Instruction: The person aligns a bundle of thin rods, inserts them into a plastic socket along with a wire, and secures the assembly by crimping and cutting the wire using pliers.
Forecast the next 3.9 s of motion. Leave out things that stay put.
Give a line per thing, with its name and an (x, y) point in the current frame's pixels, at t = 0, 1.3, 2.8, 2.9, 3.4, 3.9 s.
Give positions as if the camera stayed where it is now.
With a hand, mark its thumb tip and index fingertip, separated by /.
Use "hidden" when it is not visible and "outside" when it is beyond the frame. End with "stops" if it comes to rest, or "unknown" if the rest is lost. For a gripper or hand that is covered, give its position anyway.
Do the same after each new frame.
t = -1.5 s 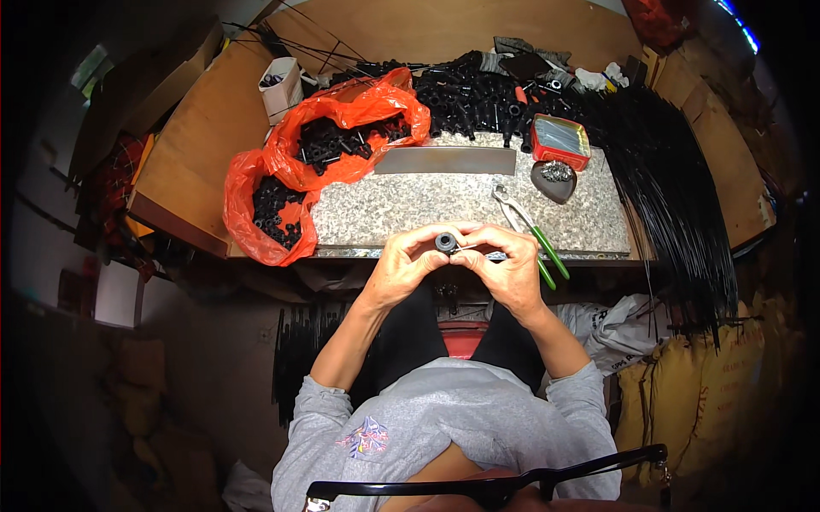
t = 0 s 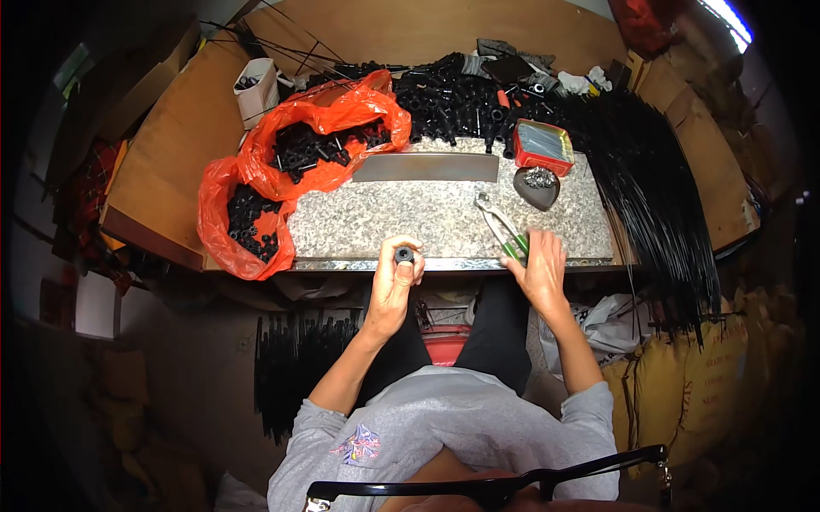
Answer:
black plastic socket assembly: (404, 256) (402, 259) (405, 272) (401, 273) (412, 267) (416, 268)
green-handled pliers: (504, 230) (476, 273) (471, 315) (471, 308) (478, 280) (478, 278)
left hand: (408, 261)/(418, 248) (420, 264)/(423, 243) (394, 275)/(426, 269) (394, 274)/(426, 269) (405, 269)/(433, 262) (410, 270)/(437, 262)
right hand: (508, 255)/(525, 233) (512, 286)/(502, 260) (492, 336)/(487, 336) (489, 343)/(495, 330) (500, 288)/(502, 269) (496, 294)/(494, 263)

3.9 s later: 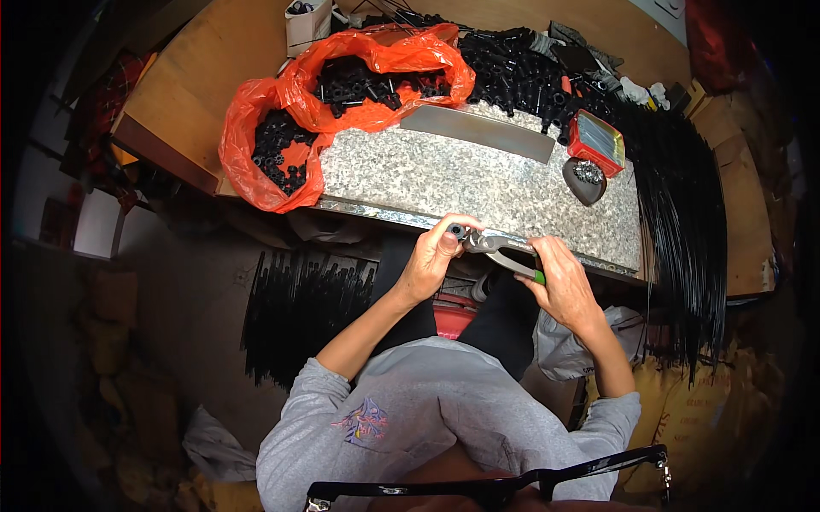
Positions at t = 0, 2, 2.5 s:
black plastic socket assembly: (457, 233) (475, 229) (478, 226)
green-handled pliers: (512, 257) (580, 151) (611, 176)
left hand: (453, 234)/(477, 231) (482, 235)/(489, 210) (485, 234)/(494, 212)
right hand: (526, 278)/(533, 246) (593, 172)/(598, 161) (587, 180)/(595, 181)

